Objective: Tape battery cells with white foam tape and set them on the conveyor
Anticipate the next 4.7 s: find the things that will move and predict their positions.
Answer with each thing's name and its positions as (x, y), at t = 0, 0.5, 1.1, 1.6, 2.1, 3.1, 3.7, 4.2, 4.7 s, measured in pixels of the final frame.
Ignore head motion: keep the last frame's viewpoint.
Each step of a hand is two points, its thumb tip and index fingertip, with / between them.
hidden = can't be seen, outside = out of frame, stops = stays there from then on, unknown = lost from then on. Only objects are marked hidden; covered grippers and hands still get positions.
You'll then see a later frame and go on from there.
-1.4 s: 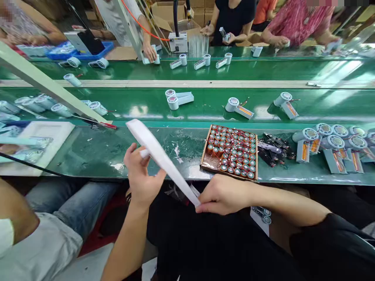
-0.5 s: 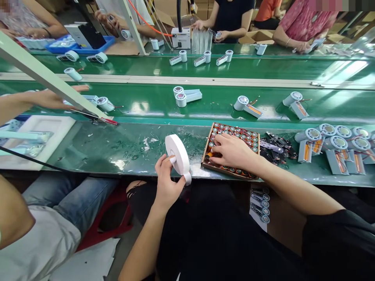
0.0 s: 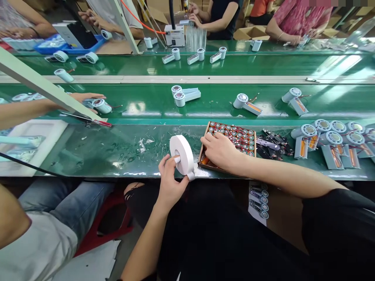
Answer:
white foam tape roll: (182, 155) (185, 156) (186, 158) (181, 160) (183, 159) (156, 161) (169, 146) stops
orange battery cell: hidden hidden (229, 142) (213, 147) (211, 148) (275, 128) (238, 142) (233, 143) (254, 128)
light blue fan housing: (186, 98) (186, 98) (186, 98) (186, 98) (186, 98) (186, 98) (210, 86) (215, 109) (217, 114)
left hand: (187, 173)/(181, 159) (190, 175)/(184, 161) (189, 174)/(189, 163) (177, 177)/(186, 168) (184, 172)/(190, 166) (163, 173)/(156, 165) (206, 101)/(206, 96) (204, 115)/(209, 114) (208, 119)/(209, 118)
right hand: (208, 153)/(210, 154) (206, 158)/(207, 162) (219, 147)/(217, 135) (211, 154)/(209, 150) (209, 150)/(212, 139) (279, 129)/(296, 115) (233, 151)/(233, 145) (229, 151)/(227, 146) (250, 132)/(253, 124)

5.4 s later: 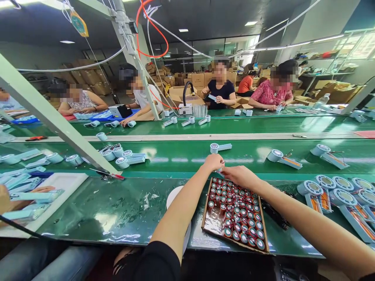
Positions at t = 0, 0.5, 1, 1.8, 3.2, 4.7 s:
white foam tape roll: (176, 203) (176, 203) (184, 202) (154, 194) (196, 221) (178, 217)
orange battery cell: (226, 168) (230, 168) (242, 167) (275, 166) stops
orange battery cell: hidden hidden hidden hidden (257, 185) (250, 166)
light blue fan housing: (220, 169) (226, 168) (238, 157) (270, 161) stops
light blue fan housing: (220, 148) (220, 148) (220, 148) (220, 148) (220, 148) (224, 167)
left hand: (225, 165)/(220, 164) (227, 162)/(226, 164) (190, 203)/(190, 192) (174, 210)/(161, 199) (199, 238)/(197, 227) (219, 170)/(220, 168)
right hand: (227, 174)/(223, 170) (229, 172)/(226, 166) (237, 160)/(242, 164) (216, 264)/(216, 257) (262, 186)/(267, 178) (243, 170)/(244, 162)

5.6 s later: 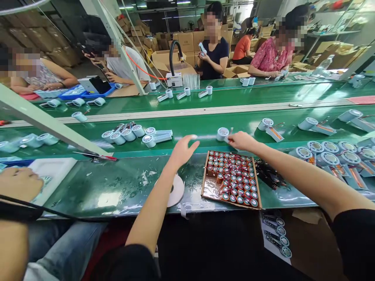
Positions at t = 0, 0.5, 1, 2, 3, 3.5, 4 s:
white foam tape roll: (175, 190) (167, 185) (172, 182) (189, 185) (185, 182) (169, 189) (163, 190)
orange battery cell: (260, 134) (269, 132) stops
orange battery cell: hidden hidden hidden hidden (216, 176) (299, 151) (278, 173)
light blue fan housing: (225, 136) (263, 127) stops
light blue fan housing: (156, 140) (156, 140) (156, 140) (156, 140) (156, 140) (156, 140) (189, 133)
left hand: (198, 148)/(196, 144) (174, 200)/(171, 191) (185, 198)/(175, 182) (197, 205)/(192, 191) (183, 202)/(194, 189) (175, 207)/(171, 193) (185, 141)/(186, 140)
right hand: (227, 142)/(230, 141) (206, 180)/(203, 169) (220, 201)/(216, 196) (214, 188)/(213, 189) (214, 184)/(213, 170) (296, 154)/(305, 143) (278, 175)/(281, 159)

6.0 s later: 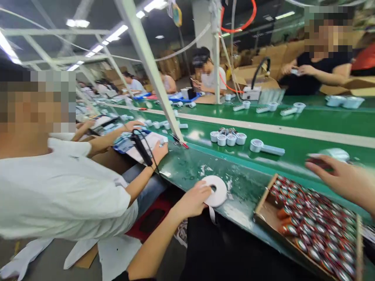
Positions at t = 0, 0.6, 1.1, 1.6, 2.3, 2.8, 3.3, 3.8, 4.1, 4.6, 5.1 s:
white foam tape roll: (213, 190) (218, 178) (228, 200) (239, 193) (280, 184) (235, 178) (264, 176) stops
orange battery cell: hidden hidden hidden hidden (281, 199) outside outside (369, 228) (359, 225) (355, 175) (325, 174)
light blue fan housing: (332, 157) outside stops
light blue fan housing: (265, 148) (265, 148) (265, 148) (265, 148) (265, 148) (265, 148) (304, 145) (304, 164) (310, 163) (323, 172) (328, 170)
left hand: (206, 206)/(215, 198) (221, 197)/(217, 182) (233, 229)/(234, 207) (225, 211)/(234, 202) (234, 198)/(246, 197) (216, 194)/(214, 185) (298, 149)/(296, 150) (280, 164)/(285, 166) (291, 164)/(293, 163) (312, 171)/(308, 166) (324, 167)/(318, 161)
right hand: (306, 168)/(304, 165) (255, 233)/(254, 232) unknown

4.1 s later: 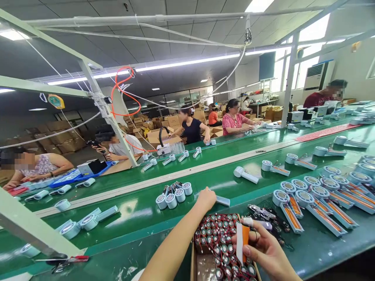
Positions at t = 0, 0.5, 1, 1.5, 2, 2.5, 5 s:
white foam tape roll: (138, 276) (138, 276) (138, 276) (138, 276) (138, 276) (138, 276) outside
orange battery cell: (244, 242) (232, 196) (227, 201) hidden hidden hidden (253, 190)
light blue fan housing: (217, 199) (225, 201) (225, 199) (229, 196) (233, 200) (234, 199) (248, 189)
left hand: (213, 204)/(214, 202) (224, 202)/(221, 199) (227, 194)/(224, 191) (233, 190)/(229, 188) (234, 189)/(230, 189) (234, 189)/(236, 188) outside
right hand: (244, 244)/(240, 221) (233, 196)/(230, 191) (228, 202)/(227, 198) (232, 203)/(233, 198) (237, 199)/(241, 199) (237, 201)/(238, 201) outside

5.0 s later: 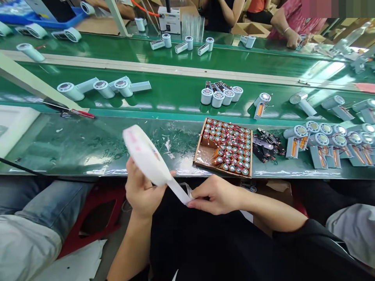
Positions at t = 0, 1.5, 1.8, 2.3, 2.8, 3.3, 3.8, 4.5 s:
white foam tape roll: (146, 155) (171, 159) (171, 157) (171, 159) (185, 163) (186, 159) (147, 153) (147, 137)
orange battery cell: hidden (221, 149) (217, 146) (211, 141) (222, 148) (226, 142) (257, 143) (233, 140)
light blue fan housing: (130, 87) (130, 87) (130, 87) (130, 87) (130, 87) (130, 87) (130, 87) (196, 96)
left hand: (169, 171)/(159, 164) (170, 178)/(171, 169) (173, 174)/(172, 165) (173, 177)/(174, 166) (181, 177)/(190, 168) (204, 174)/(196, 162) (152, 149)/(148, 141) (183, 99)/(184, 102)
right hand: (189, 209)/(194, 209) (231, 152)/(234, 152) (209, 162)/(207, 159) (213, 145)/(211, 143) (218, 156)/(223, 157) (223, 145)/(231, 129) (261, 141)/(269, 128) (239, 141)/(235, 132)

